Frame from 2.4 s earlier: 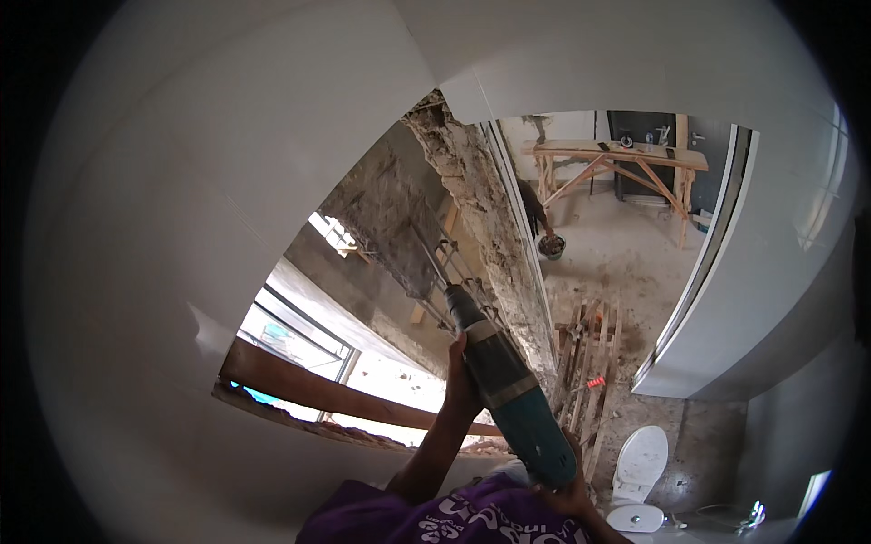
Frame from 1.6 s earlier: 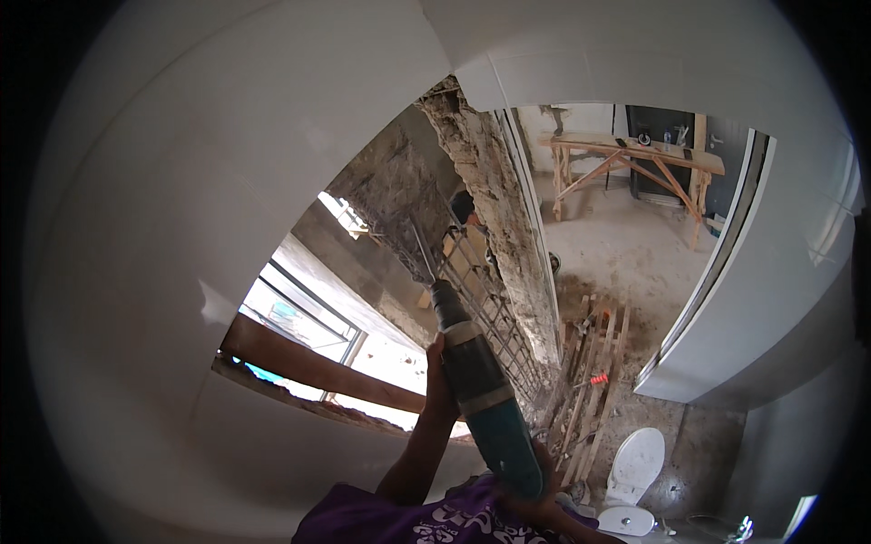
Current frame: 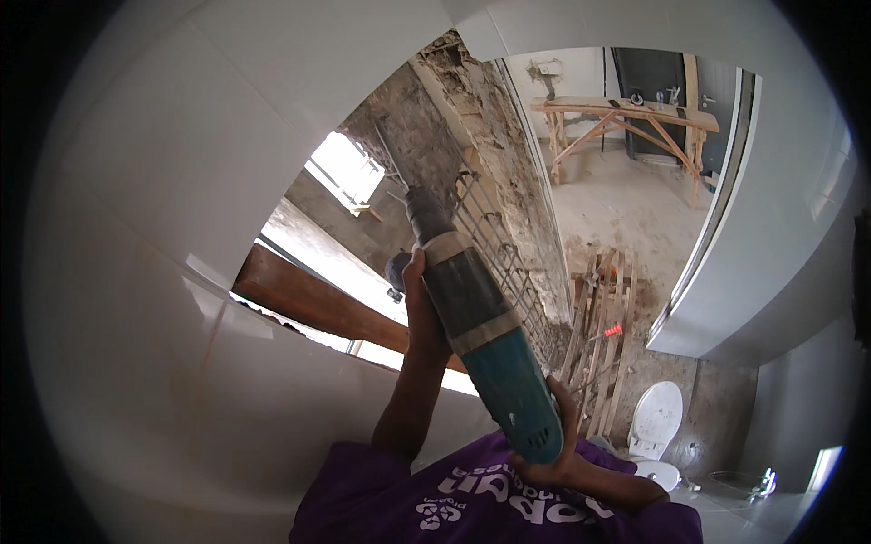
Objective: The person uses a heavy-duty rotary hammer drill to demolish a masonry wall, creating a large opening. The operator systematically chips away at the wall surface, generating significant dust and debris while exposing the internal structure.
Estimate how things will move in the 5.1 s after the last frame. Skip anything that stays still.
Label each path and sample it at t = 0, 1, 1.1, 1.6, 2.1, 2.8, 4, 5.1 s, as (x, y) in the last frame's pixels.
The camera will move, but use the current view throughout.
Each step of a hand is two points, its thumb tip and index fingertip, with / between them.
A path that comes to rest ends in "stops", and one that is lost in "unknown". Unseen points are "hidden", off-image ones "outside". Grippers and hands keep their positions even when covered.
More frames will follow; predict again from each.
teal and grey rotary hammer drill: (482, 329) (469, 330) (465, 324) (497, 300) (525, 271) (551, 234) (553, 196) (552, 163)
left hand: (417, 253)/(465, 247) (389, 255)/(430, 245) (381, 246)/(424, 237) (402, 228)/(459, 214) (418, 203)/(476, 194) (432, 179)/(488, 162) (430, 157)/(483, 144) (447, 116)/(473, 125)
right hand: (505, 453)/(550, 383) (511, 474)/(548, 379) (510, 477)/(541, 380) (533, 452)/(582, 347) (599, 424)/(608, 393) (654, 380)/(645, 346) (666, 326)/(666, 274) (653, 219)/(634, 195)

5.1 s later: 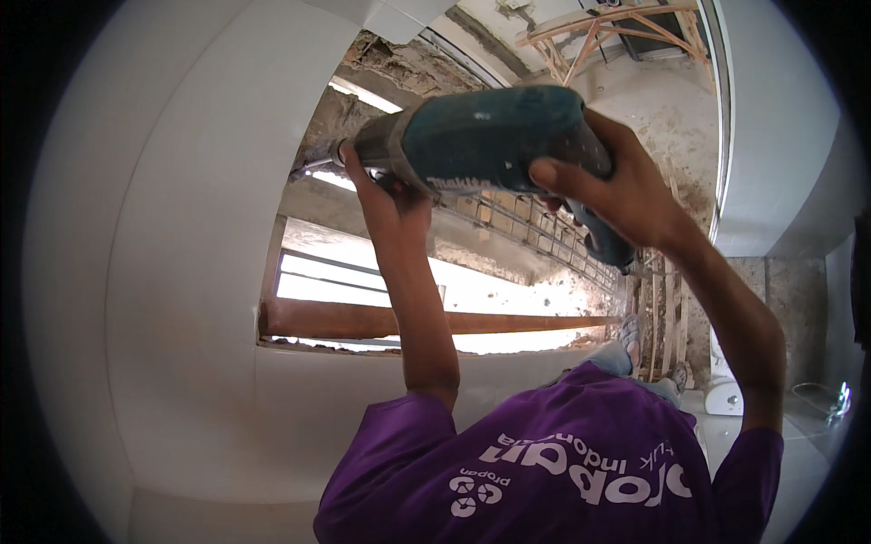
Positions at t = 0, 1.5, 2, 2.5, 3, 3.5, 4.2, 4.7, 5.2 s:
teal and grey rotary hammer drill: (442, 147) (458, 306) (409, 260) (450, 303) (443, 295) (457, 247) (424, 249) (421, 214) (403, 234)
left hand: (341, 151)/(387, 132) (369, 283)/(395, 254) (339, 243)/(376, 219) (349, 280)/(399, 237) (346, 259)/(403, 215) (340, 238)/(389, 200) (310, 242)/(359, 187) (316, 222)/(357, 189) (310, 225)/(357, 180)
right hand: (536, 173)/(543, 138) (524, 429)/(558, 327) (489, 375)/(500, 267) (535, 391)/(553, 323) (545, 400)/(555, 321) (587, 336)/(600, 257) (576, 388)/(558, 273) (538, 320)/(523, 206) (515, 311)/(502, 188)

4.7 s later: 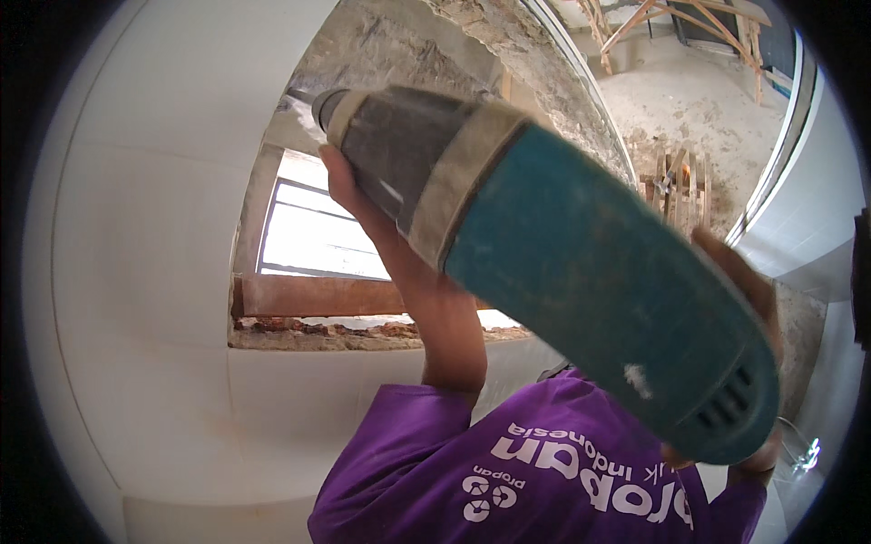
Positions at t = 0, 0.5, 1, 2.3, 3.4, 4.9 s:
teal and grey rotary hammer drill: (490, 204) (464, 243) (462, 246) (495, 323) (402, 243) (401, 224)
left hand: (310, 182)/(376, 132) (300, 187)/(380, 121) (320, 172)/(398, 124) (380, 270)/(441, 230) (300, 202)/(355, 163) (320, 210)/(347, 181)
right hand: (638, 417)/(670, 252) (633, 428)/(680, 238) (587, 444)/(641, 267) (559, 441)/(589, 343) (513, 371)/(508, 247) (519, 318)/(517, 205)

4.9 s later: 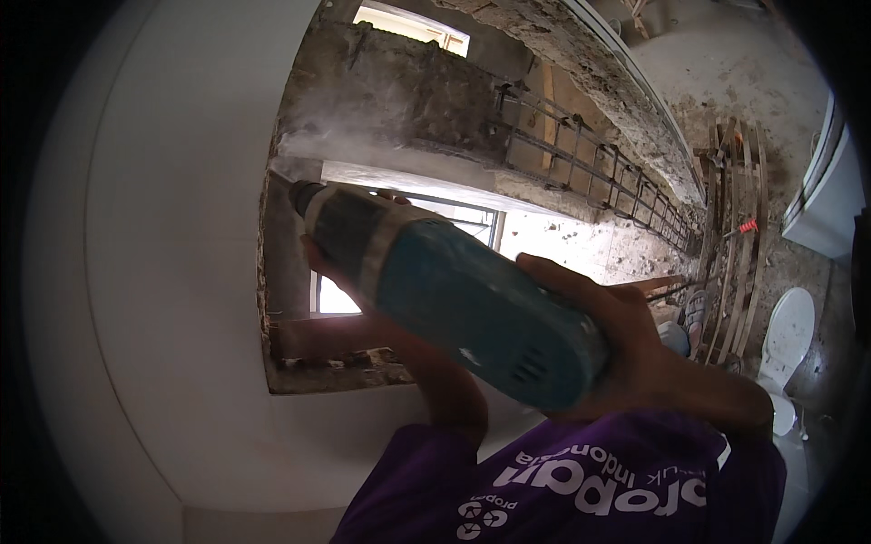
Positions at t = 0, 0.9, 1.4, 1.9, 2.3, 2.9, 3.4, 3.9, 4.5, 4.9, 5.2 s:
teal and grey rotary hammer drill: (415, 279) (573, 390) (568, 445) (550, 433) (523, 481) (574, 449) (587, 444) (579, 446) (552, 470) (604, 472) (610, 471)
left hand: (341, 255)/(364, 219) (457, 345)/(505, 308) (436, 466)/(464, 374) (409, 462)/(440, 360) (369, 475)/(409, 381) (442, 466)/(477, 369) (471, 475)/(487, 375) (477, 483)/(489, 374) (412, 496)/(454, 389) (463, 502)/(516, 389) (468, 503)/(502, 386)
right hand: (535, 393)/(532, 269) (645, 480)/(668, 390) (664, 466)/(647, 416) (654, 458)/(633, 410) (648, 522)/(618, 466) (661, 476)/(648, 430) (668, 457)/(662, 420) (663, 462)/(658, 422) (655, 502)/(643, 459) (697, 515)/(688, 449) (708, 514)/(694, 441)

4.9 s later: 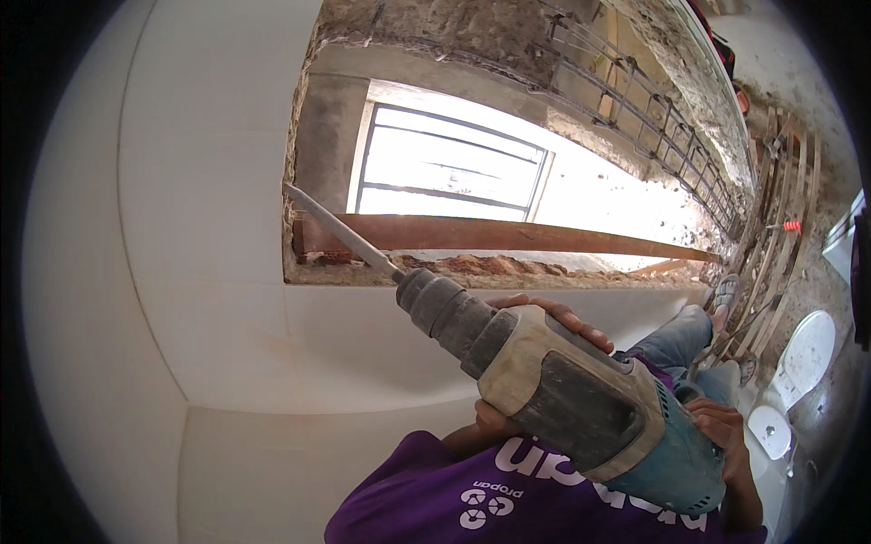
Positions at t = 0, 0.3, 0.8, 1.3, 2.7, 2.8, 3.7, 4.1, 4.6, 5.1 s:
teal and grey rotary hammer drill: (599, 411) (605, 410) (541, 390) (558, 408) (570, 373) (570, 374) (548, 354) (561, 332) (595, 345) (559, 365)
left hand: (445, 406)/(521, 290) (450, 408)/(508, 286) (399, 383)/(476, 282) (452, 398)/(497, 300) (422, 365)/(492, 264) (418, 360)/(489, 261) (423, 363)/(468, 258) (425, 341)/(481, 239) (500, 369)/(508, 259) (447, 374)/(468, 265)
right hand: (680, 500)/(689, 417) (690, 502)/(697, 410) (634, 461)/(640, 400) (642, 458)/(651, 425) (657, 442)/(657, 387) (657, 438)/(656, 384) (651, 417)/(644, 362) (668, 396)/(660, 329) (688, 377)/(682, 343) (660, 419)/(657, 371)

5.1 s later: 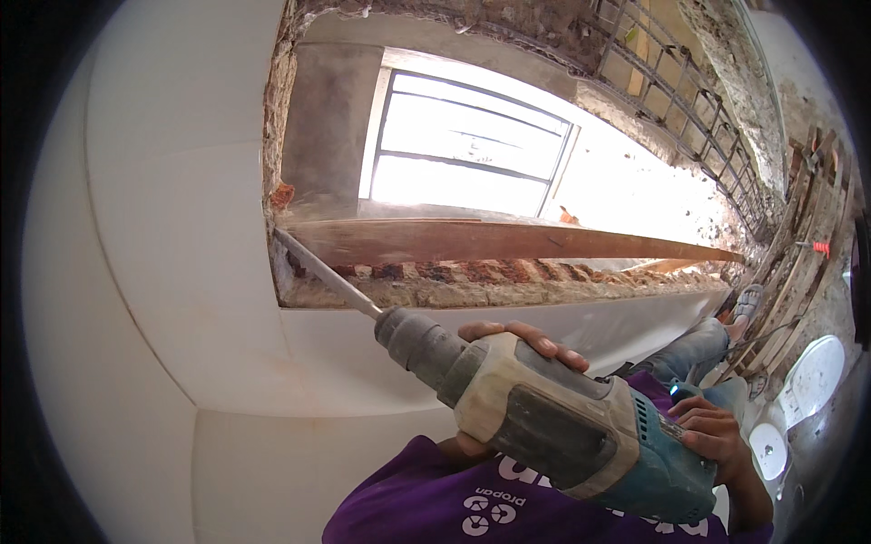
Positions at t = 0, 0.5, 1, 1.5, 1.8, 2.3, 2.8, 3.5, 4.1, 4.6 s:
teal and grey rotary hammer drill: (578, 432) (539, 486) (485, 416) (600, 437) (568, 444) (559, 452) (520, 433) (615, 412) (618, 397) (538, 446)
left hand: (457, 445)/(490, 314) (383, 447)/(448, 343) (339, 365)/(404, 283) (483, 454)/(520, 325) (426, 441)/(476, 316) (409, 434)/(468, 325) (369, 387)/(431, 290) (453, 405)/(517, 273) (474, 410)/(498, 279) (396, 421)/(447, 303)
right hand: (667, 479)/(677, 438) outside/(639, 498) (603, 511)/(601, 427) (676, 494)/(688, 442) (652, 507)/(656, 453) (642, 522)/(650, 463) (613, 522)/(616, 452) (711, 477)/(716, 395) (701, 434)/(696, 374) (625, 537)/(631, 472)

